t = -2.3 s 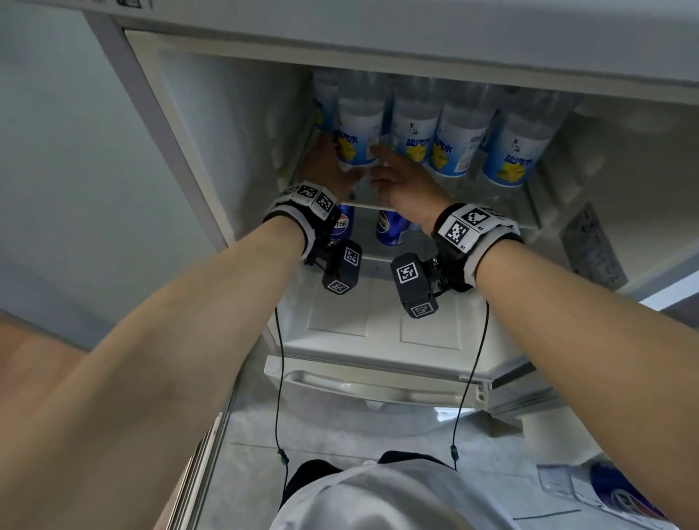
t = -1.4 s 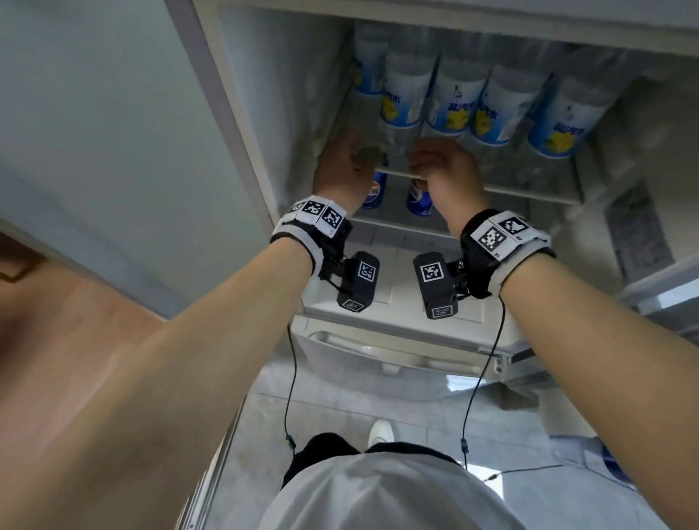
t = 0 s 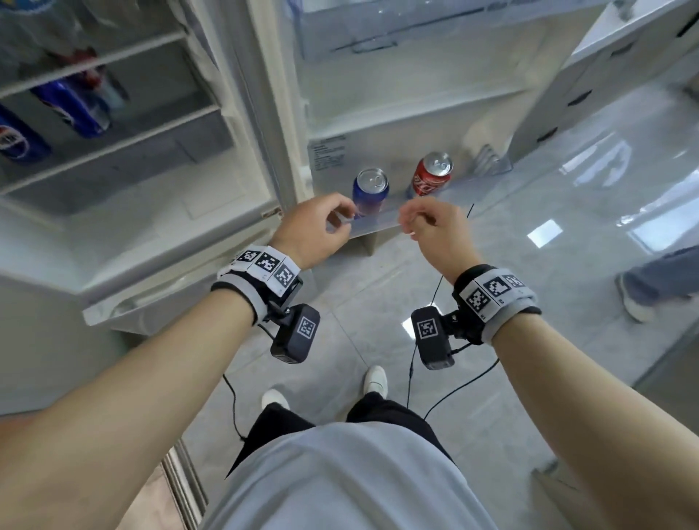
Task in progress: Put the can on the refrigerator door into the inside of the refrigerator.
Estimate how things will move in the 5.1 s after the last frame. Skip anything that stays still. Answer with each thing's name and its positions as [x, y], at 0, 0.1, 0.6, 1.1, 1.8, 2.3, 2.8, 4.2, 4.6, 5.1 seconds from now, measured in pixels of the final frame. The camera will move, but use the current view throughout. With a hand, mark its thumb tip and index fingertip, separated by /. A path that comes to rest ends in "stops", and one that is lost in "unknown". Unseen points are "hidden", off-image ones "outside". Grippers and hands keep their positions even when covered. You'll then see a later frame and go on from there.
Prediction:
blue Pepsi can: [370, 191] [370, 191] [370, 189] [370, 177] [350, 196] [196, 265] [42, 219] [93, 150] [96, 154] [84, 164]
red and pale blue can: [430, 176] [430, 176] [430, 176] [428, 169] [418, 176] [283, 251] [125, 178] [141, 90] [151, 84] [152, 79]
left hand: [349, 224]/[356, 213] [363, 216]/[369, 203] [389, 202]/[364, 169] [395, 191]/[363, 158] [372, 216]/[347, 171] [197, 278]/[163, 238] [27, 221]/outside [98, 149]/[62, 124] [101, 155]/[68, 128] [88, 165]/[51, 138]
right hand: [416, 219]/[398, 218] [436, 214]/[417, 213] [451, 196]/[435, 196] [426, 170]/[429, 143] [408, 188]/[434, 151] [258, 271]/[281, 220] [95, 197]/[103, 137] [115, 103]/[127, 79] [133, 103]/[136, 87] [130, 103]/[142, 87]

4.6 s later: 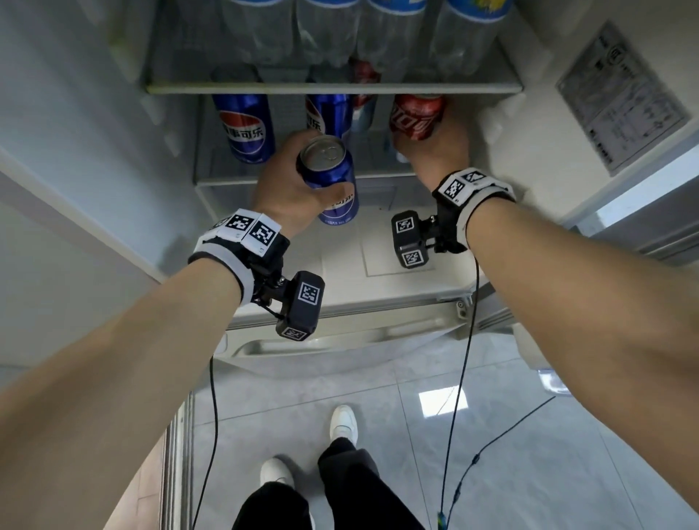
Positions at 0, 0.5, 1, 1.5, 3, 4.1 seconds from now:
blue Pepsi can: [329, 180] [311, 189] [255, 230] [256, 210] [279, 189] [309, 128]
red and pale blue can: [416, 122] [433, 120] stops
blue Pepsi can: [329, 113] [329, 113] [329, 120] [311, 121] [260, 119] [260, 119]
left hand: [350, 191]/[324, 145] [333, 199]/[306, 153] [277, 242]/[248, 195] [281, 218]/[247, 176] [306, 201]/[277, 160] [277, 174]/[279, 147]
right hand: [398, 139]/[412, 124] [410, 143]/[428, 129] [299, 105]/[357, 82] [305, 134]/[330, 102] [300, 211]/[288, 171] [299, 137]/[315, 103]

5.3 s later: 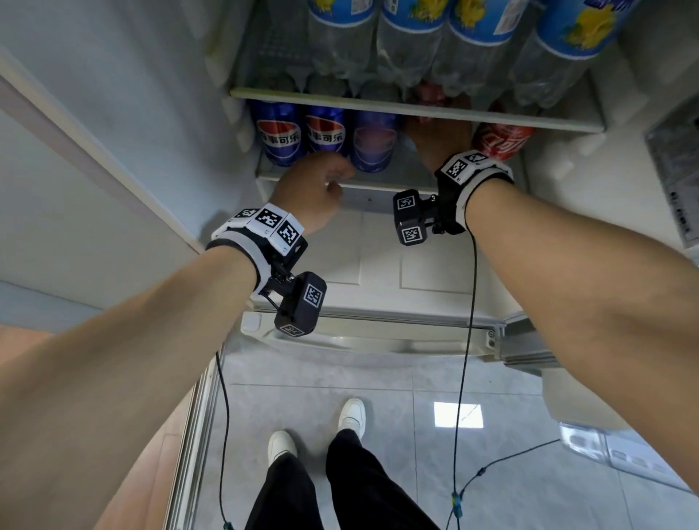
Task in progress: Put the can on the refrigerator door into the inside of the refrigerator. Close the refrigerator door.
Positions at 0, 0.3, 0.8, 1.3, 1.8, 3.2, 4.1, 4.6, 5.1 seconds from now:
red and pale blue can: [429, 104] [427, 123] [438, 134] [439, 135] [435, 136] [447, 143] stops
left hand: [331, 182]/[350, 169] [344, 188]/[363, 178] [358, 187]/[370, 168] [364, 188]/[376, 169] [384, 186]/[395, 156] [423, 191]/[432, 151] [359, 351]/[405, 313] unknown
right hand: [399, 126]/[410, 113] [398, 136]/[436, 106] [402, 148]/[446, 120] [412, 139]/[452, 121] [416, 146]/[447, 126] [488, 173]/[516, 156] [517, 329]/[497, 313] unknown

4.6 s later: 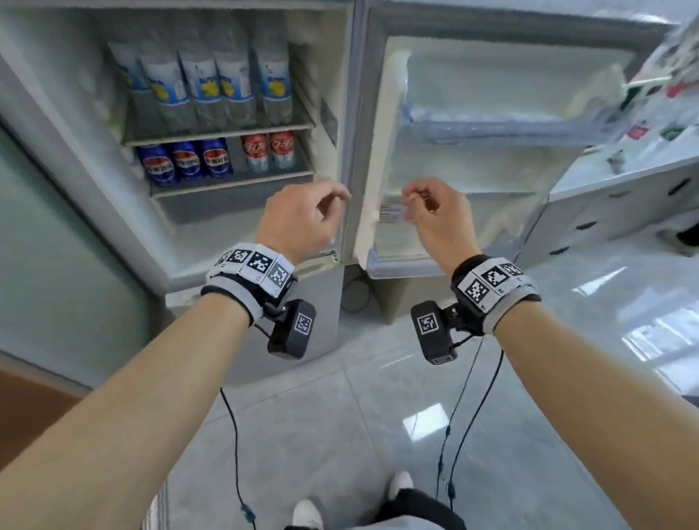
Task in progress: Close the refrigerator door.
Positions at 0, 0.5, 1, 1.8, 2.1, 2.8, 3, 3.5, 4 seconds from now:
refrigerator door: [491, 148] [491, 148] [468, 133] [483, 144] [524, 186] [423, 211] [358, 209] [258, 174] [236, 140]
left hand: [339, 202]/[350, 200] [587, 192]/[594, 189] [575, 216]/[572, 215] [583, 211]/[572, 202] [597, 263]/[590, 251] [526, 407]/[506, 388] [427, 445]/[397, 414] [182, 335]/[131, 301] [110, 217]/[81, 199]
right hand: [417, 198]/[405, 194] [659, 197]/[642, 193] [636, 149]/[623, 139] [634, 111]/[618, 109] [675, 157]/[670, 155] [582, 274]/[555, 290] [464, 293]/[439, 287] [286, 282]/[254, 273] [238, 211]/[211, 194]

